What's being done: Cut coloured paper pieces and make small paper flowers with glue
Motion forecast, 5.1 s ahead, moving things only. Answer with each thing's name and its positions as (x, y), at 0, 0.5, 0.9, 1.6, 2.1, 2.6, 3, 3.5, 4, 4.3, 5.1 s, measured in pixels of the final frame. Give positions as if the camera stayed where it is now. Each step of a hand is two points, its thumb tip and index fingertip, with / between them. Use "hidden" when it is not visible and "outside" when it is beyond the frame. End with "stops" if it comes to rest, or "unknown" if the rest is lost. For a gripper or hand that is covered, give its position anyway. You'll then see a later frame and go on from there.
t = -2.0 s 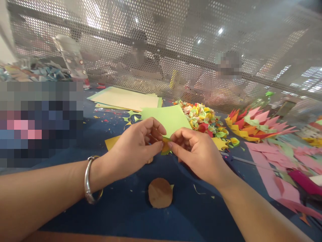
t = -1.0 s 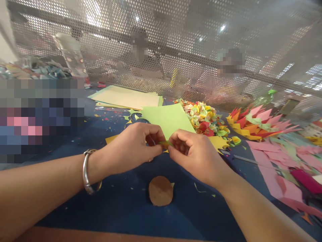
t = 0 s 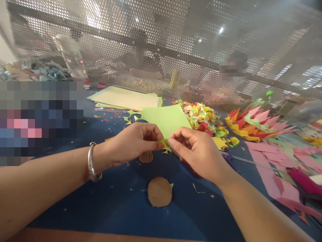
small green and yellow folded paper flower: (165, 144) (167, 139) (167, 137) (164, 132) (165, 134) (165, 134) (167, 137) (170, 137) (173, 140) stops
dark blue hot glue gun with orange trigger: (227, 158) (227, 158) (227, 158) (227, 158) (227, 158) (249, 159) (269, 145) (239, 153) (220, 160) (216, 166) (216, 167)
left hand: (168, 147)/(161, 145) (172, 144)/(161, 141) (168, 141)/(159, 141) (167, 135)/(162, 131) (167, 136)/(162, 132) (166, 136)/(161, 132) (170, 136)/(164, 134) (170, 138)/(165, 135) (172, 141)/(168, 138) (171, 144)/(167, 141) (169, 144)/(168, 140)
right hand: (169, 141)/(171, 147) (171, 139)/(173, 138) (167, 141)/(168, 135) (176, 134)/(176, 132) (237, 176)/(239, 175) (255, 171)/(253, 171) (281, 158)/(260, 154) (218, 162)/(216, 181) (202, 168)/(200, 174) (200, 179)/(198, 167) (201, 179)/(201, 161)

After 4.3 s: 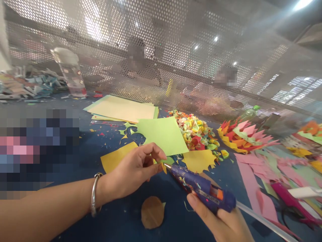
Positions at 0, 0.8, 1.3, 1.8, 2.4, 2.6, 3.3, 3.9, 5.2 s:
small green and yellow folded paper flower: (167, 163) (167, 163) (166, 162) (165, 161) (161, 157) (161, 156) (162, 159) (161, 163) (165, 164)
dark blue hot glue gun with orange trigger: (204, 189) (204, 191) (205, 191) (212, 187) (215, 170) (216, 169) (212, 174) stops
left hand: (165, 166)/(162, 162) (163, 166)/(162, 161) (165, 163)/(162, 154) (166, 162)/(161, 160) (163, 161)/(155, 156) (163, 161)/(155, 155) (166, 163)/(157, 158) (164, 166)/(160, 160) (165, 165)/(164, 165)
right hand: (191, 199)/(189, 185) (191, 200)/(192, 180) (191, 203)/(193, 181) (197, 191)/(202, 208) (204, 168)/(206, 179) (206, 167)/(210, 180) (189, 167)/(193, 172) (167, 163)/(166, 169) (168, 165)/(169, 174)

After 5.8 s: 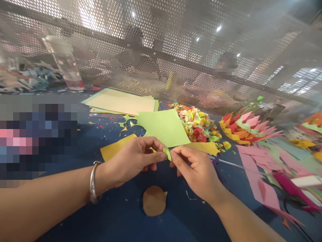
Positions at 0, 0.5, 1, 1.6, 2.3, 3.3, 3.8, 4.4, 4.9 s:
left hand: (169, 155)/(164, 157) (170, 153)/(162, 155) (168, 148)/(165, 154) (166, 146)/(164, 147) (163, 144)/(162, 147) (165, 149)/(164, 150) (166, 148)/(164, 149) (166, 149)/(164, 150) (169, 157)/(167, 150)
right hand: (171, 153)/(171, 166) (170, 153)/(170, 164) (170, 153)/(170, 160) (166, 157)/(165, 153) (168, 156)/(166, 156) (172, 154)/(169, 161) (172, 157)/(170, 159) (170, 159)/(168, 160) (169, 161)/(168, 162)

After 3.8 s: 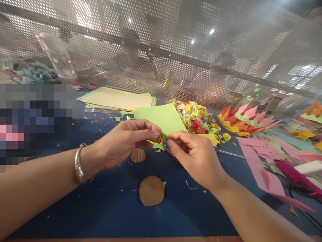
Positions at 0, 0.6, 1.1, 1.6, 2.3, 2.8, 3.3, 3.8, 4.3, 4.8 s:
small green and yellow folded paper flower: (162, 138) (161, 139) (161, 140) (160, 143) (161, 143) (161, 147) (159, 142) (159, 141) (161, 145) (161, 146)
dark blue hot glue gun with orange trigger: (216, 153) (216, 153) (216, 153) (216, 153) (216, 153) (216, 153) (216, 153) (213, 153) (239, 155) (233, 153)
left hand: (162, 132)/(160, 135) (162, 134)/(160, 136) (165, 143)/(163, 137) (155, 143)/(161, 135) (169, 144)/(166, 135) (164, 151)/(160, 146) (163, 146)/(160, 136) (161, 144)/(160, 135) (163, 149)/(162, 138) (161, 150)/(162, 139)
right hand: (168, 143)/(167, 147) (166, 145)/(165, 148) (166, 147)/(165, 150) (164, 147)/(163, 150) (165, 147)/(168, 156) (165, 146)/(169, 156) (201, 149)/(204, 154) (218, 160)/(222, 165) (245, 159)/(233, 154) (224, 159)/(223, 169)

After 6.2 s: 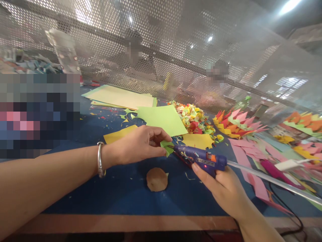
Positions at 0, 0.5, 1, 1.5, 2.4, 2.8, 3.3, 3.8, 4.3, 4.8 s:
small green and yellow folded paper flower: (168, 148) (167, 148) (167, 148) (168, 149) (168, 143) (168, 142) (167, 138) (168, 136) (163, 130) (168, 133)
dark blue hot glue gun with orange trigger: (204, 160) (204, 160) (207, 159) (217, 156) (212, 153) (213, 153) (217, 153) stops
left hand: (169, 154)/(170, 146) (168, 153)/(170, 146) (168, 154)/(169, 146) (169, 143)/(164, 145) (167, 140)/(160, 141) (167, 140)/(161, 140) (169, 137)/(165, 139) (170, 135)/(163, 140) (169, 131)/(164, 131) (172, 135)/(168, 130)
right hand: (194, 165)/(192, 171) (194, 165)/(192, 171) (197, 162)/(190, 164) (204, 157)/(215, 182) (208, 152)/(223, 167) (171, 150)/(180, 158) (168, 141)/(176, 153) (168, 142)/(168, 150) (177, 134)/(175, 138) (173, 137)/(173, 139)

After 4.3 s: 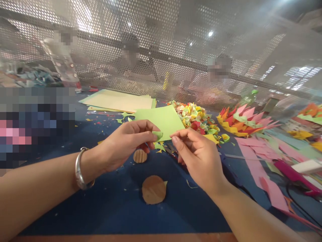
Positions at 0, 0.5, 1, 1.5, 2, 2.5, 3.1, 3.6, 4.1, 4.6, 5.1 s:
small green and yellow folded paper flower: (158, 135) (163, 138) (165, 139) (163, 137) (165, 138) (165, 139) (153, 150) (154, 154) (164, 141) (168, 140) (169, 141)
left hand: (163, 136)/(159, 136) (168, 140)/(163, 135) (170, 145)/(164, 136) (162, 138)/(160, 135) (166, 141)/(162, 135) (165, 135)/(165, 138) (162, 128)/(165, 135) (163, 130)/(167, 141) (163, 145)/(169, 137) (166, 141)/(168, 132) (170, 145)/(165, 133)
right hand: (173, 138)/(171, 142) (170, 142)/(169, 143) (169, 143)/(169, 145) (170, 142)/(170, 146) (167, 141)/(170, 147) (168, 142)/(169, 146) (165, 146)/(164, 148) (162, 151)/(161, 156) (170, 142)/(171, 147) (173, 141)/(173, 146) (174, 140)/(174, 146)

